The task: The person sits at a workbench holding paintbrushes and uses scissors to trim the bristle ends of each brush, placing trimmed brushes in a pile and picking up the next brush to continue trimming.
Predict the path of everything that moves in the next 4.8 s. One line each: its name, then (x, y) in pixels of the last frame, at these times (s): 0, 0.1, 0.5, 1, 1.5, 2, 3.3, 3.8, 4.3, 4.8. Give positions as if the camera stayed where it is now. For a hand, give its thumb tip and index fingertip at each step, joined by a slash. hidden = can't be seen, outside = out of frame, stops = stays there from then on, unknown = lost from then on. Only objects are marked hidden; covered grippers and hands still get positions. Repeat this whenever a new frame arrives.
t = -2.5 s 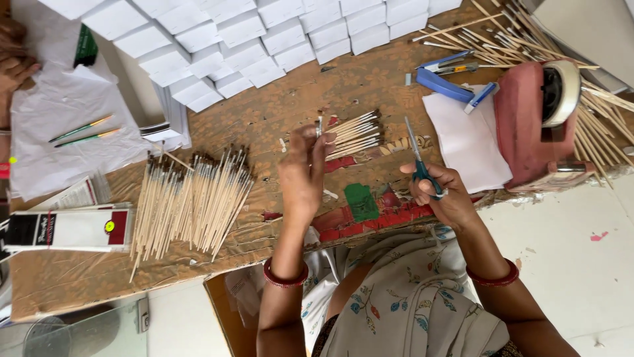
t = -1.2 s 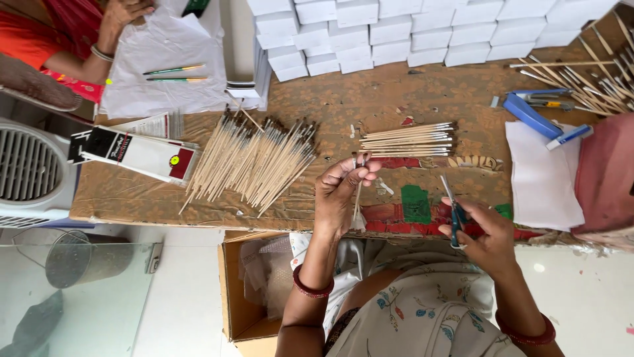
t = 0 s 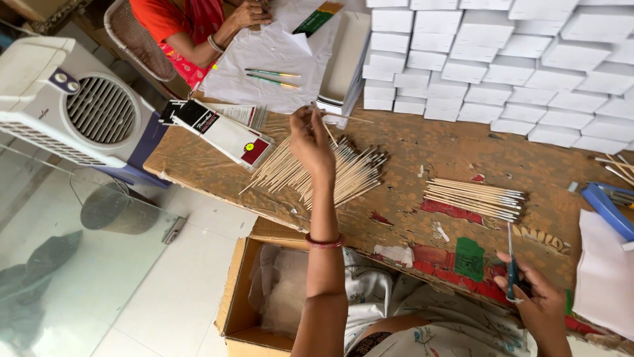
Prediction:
teal-handled scissors: (512, 266) (516, 265) (539, 262) (553, 266) (533, 273) (519, 271) (536, 269) (537, 271) (536, 265) (520, 265)
wooden paintbrush: (339, 115) (323, 101) (334, 80) hidden hidden hidden (356, 106) stops
wooden paintbrush: hidden hidden hidden hidden hidden hidden (474, 196) (427, 196) (432, 200) (411, 202)
left hand: (312, 110)/(313, 110) (314, 93)/(306, 92) (326, 74)/(319, 76) (347, 107)/(347, 109) (341, 102)/(339, 109) (321, 93)/(316, 86) (488, 203)/(484, 195) (424, 186)/(437, 181) (434, 202)/(443, 187) (421, 200)/(428, 193)
right hand: (508, 283)/(508, 257) (511, 280)/(511, 255) (523, 276)/(533, 255) (540, 278)/(545, 264) (516, 288)/(524, 267) (504, 287)/(512, 262) (514, 276)/(527, 257) (515, 282)/(525, 265) (513, 274)/(524, 261) (502, 275)/(512, 258)

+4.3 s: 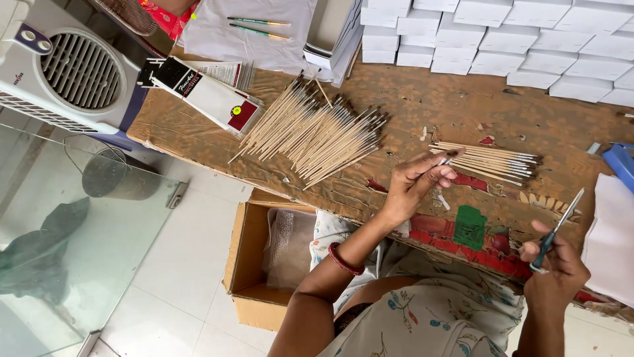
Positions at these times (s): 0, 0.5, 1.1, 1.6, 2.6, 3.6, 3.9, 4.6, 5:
teal-handled scissors: (553, 234) (535, 235) (503, 258) (500, 258) (497, 260) (500, 258) (493, 262) (484, 260) (482, 259)
wooden paintbrush: (438, 169) (415, 172) (459, 200) (452, 203) (460, 217) (364, 174) (379, 174) stops
wooden paintbrush: hidden hidden hidden hidden hidden (377, 187) (439, 213) (436, 219) (432, 222)
left hand: (441, 170)/(452, 153) (426, 168)/(434, 161) (468, 203)/(479, 199) (465, 203)/(473, 204) (480, 224)/(489, 219) (420, 169)/(419, 150) (441, 208)/(461, 200) (456, 218)/(469, 217) (462, 225)/(478, 222)
right hand: (526, 244)/(539, 230) (514, 245)/(526, 227) (493, 283)/(514, 248) (489, 281)/(510, 244) (488, 279)/(509, 246) (491, 280)/(511, 247) (486, 285)/(506, 249) (480, 283)/(495, 246) (480, 283)/(493, 246)

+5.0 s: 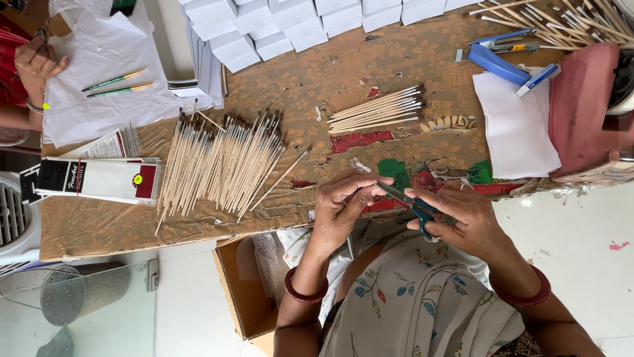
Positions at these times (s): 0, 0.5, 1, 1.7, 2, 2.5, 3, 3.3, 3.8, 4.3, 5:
teal-handled scissors: (413, 203) (413, 204) (441, 191) (450, 187) (447, 188) (463, 186) (446, 184) (439, 187) (415, 201) (414, 204) (421, 197)
wooden paintbrush: (347, 198) (344, 201) (289, 165) hidden hidden hidden hidden hidden hidden hidden hidden
wooden paintbrush: hidden hidden hidden hidden (363, 133) (370, 125) (350, 155) (348, 163) (349, 185) (350, 190) (292, 182)
left hand: (373, 187)/(384, 178) (374, 190)/(386, 178) (308, 162)/(292, 134) (399, 127)/(399, 115) (393, 138)/(397, 122) (380, 126)/(389, 105) (348, 144)/(353, 128) (347, 154)/(351, 140) (360, 178)/(368, 169) (369, 186)/(373, 175) (327, 158)/(332, 151)
right hand: (424, 224)/(413, 188) (420, 226)/(413, 190) (433, 220)/(439, 181) (438, 212)/(446, 175) (444, 211)/(450, 175) (459, 213)/(464, 177) (448, 209)/(449, 175) (444, 211)/(441, 174) (419, 224)/(415, 184) (419, 225)/(413, 187) (432, 213)/(422, 181)

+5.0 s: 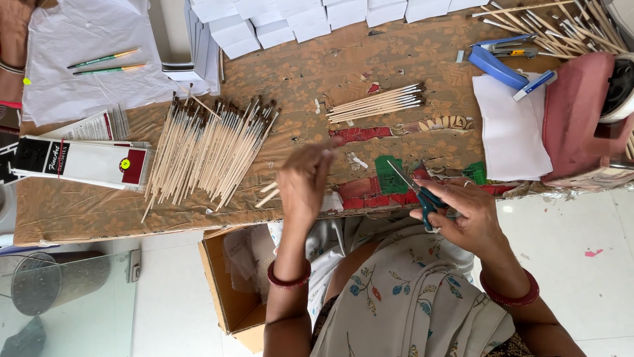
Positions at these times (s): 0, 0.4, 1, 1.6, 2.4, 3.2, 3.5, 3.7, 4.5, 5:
teal-handled scissors: (419, 193) (420, 199) (413, 205) (413, 206) (464, 187) (466, 189) (442, 185) (445, 183) (460, 180) (441, 187)
wooden paintbrush: (289, 174) (269, 158) stops
wooden paintbrush: hidden hidden hidden hidden (369, 121) (360, 132) (324, 132) (324, 167) (353, 157) (343, 154)
wooden paintbrush: hidden hidden hidden hidden hidden (378, 152) (378, 152) (366, 152) (376, 124) (376, 124)
left hand: (326, 150)/(332, 143) (343, 163)/(343, 144) (361, 179)/(375, 172) (374, 190)/(384, 181) (380, 131)/(396, 112) (358, 128)/(359, 105) (322, 122)/(329, 106) (371, 158)/(375, 147) (357, 133)/(363, 119) (350, 146)/(360, 135)
right hand: (428, 210)/(421, 178) (420, 223)/(422, 182) (423, 225)/(415, 189) (420, 227)/(412, 189) (452, 215)/(465, 175) (455, 215)/(465, 175) (441, 211)/(446, 176) (443, 207)/(450, 174) (459, 207)/(465, 171) (445, 211)/(447, 176)

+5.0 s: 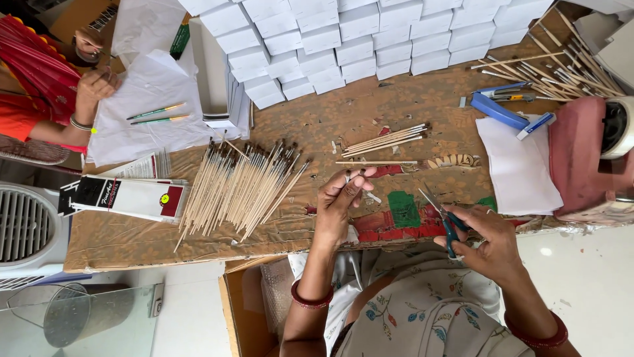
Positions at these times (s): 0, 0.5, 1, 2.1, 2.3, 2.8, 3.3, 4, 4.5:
teal-handled scissors: (443, 216) (412, 232) (413, 235) (418, 236) (415, 238) (412, 238) (415, 235) (425, 229) (434, 226)
wooden paintbrush: (349, 185) (354, 215) (355, 221) (280, 189) (280, 189) (280, 189) (280, 189) hidden hidden
wooden paintbrush: (378, 163) (378, 163) (378, 163) (378, 163) (378, 163) (378, 163) (378, 163) (365, 160) (374, 140)
wooden paintbrush: hidden hidden hidden (352, 216) (355, 215) (349, 223) (348, 221) (287, 193) (287, 193)
left hand: (355, 178)/(364, 169) (369, 209)/(379, 204) (377, 216)/(383, 206) (359, 214)/(371, 201) (363, 214)/(376, 203) (374, 220)/(384, 210) (372, 219)/(384, 208) (379, 164)/(387, 141) (387, 141)/(388, 128)
right hand: (449, 239)/(446, 205) (420, 254)/(412, 217) (420, 257)/(413, 220) (424, 259)/(418, 220) (420, 257)/(414, 220) (418, 259)/(411, 222) (422, 252)/(412, 220) (421, 252)/(422, 213) (432, 247)/(435, 210)

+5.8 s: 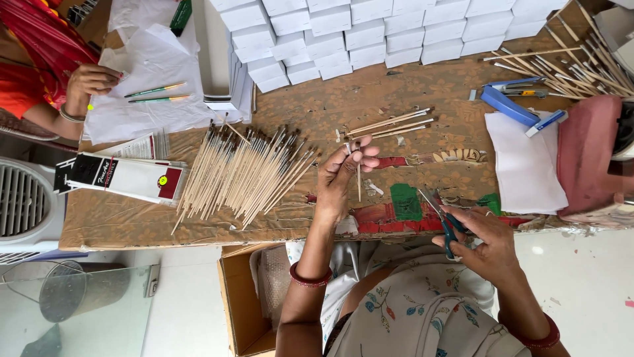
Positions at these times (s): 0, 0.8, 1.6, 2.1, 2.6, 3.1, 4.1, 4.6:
teal-handled scissors: (443, 218) (431, 220) (424, 223) (423, 223) (428, 222) (424, 225) stops
wooden paintbrush: (359, 171) (359, 190) (368, 201) (368, 204) (285, 182) stops
wooden paintbrush: (350, 159) (358, 187) hidden hidden (339, 184) (344, 200) (352, 215) (351, 213)
left hand: (358, 156)/(365, 139) (371, 176)/(382, 167) (388, 201)/(395, 193) (386, 205)/(393, 195) (356, 180)/(358, 158) (347, 187)/(358, 175) (381, 211)/(389, 200) (376, 209)/(390, 195)
right hand: (445, 242)/(445, 207) (433, 243)/(434, 205) (426, 244)/(423, 207) (431, 242)/(424, 209) (429, 246)/(429, 209) (425, 250)/(424, 211) (422, 252)/(416, 214) (424, 247)/(420, 214)

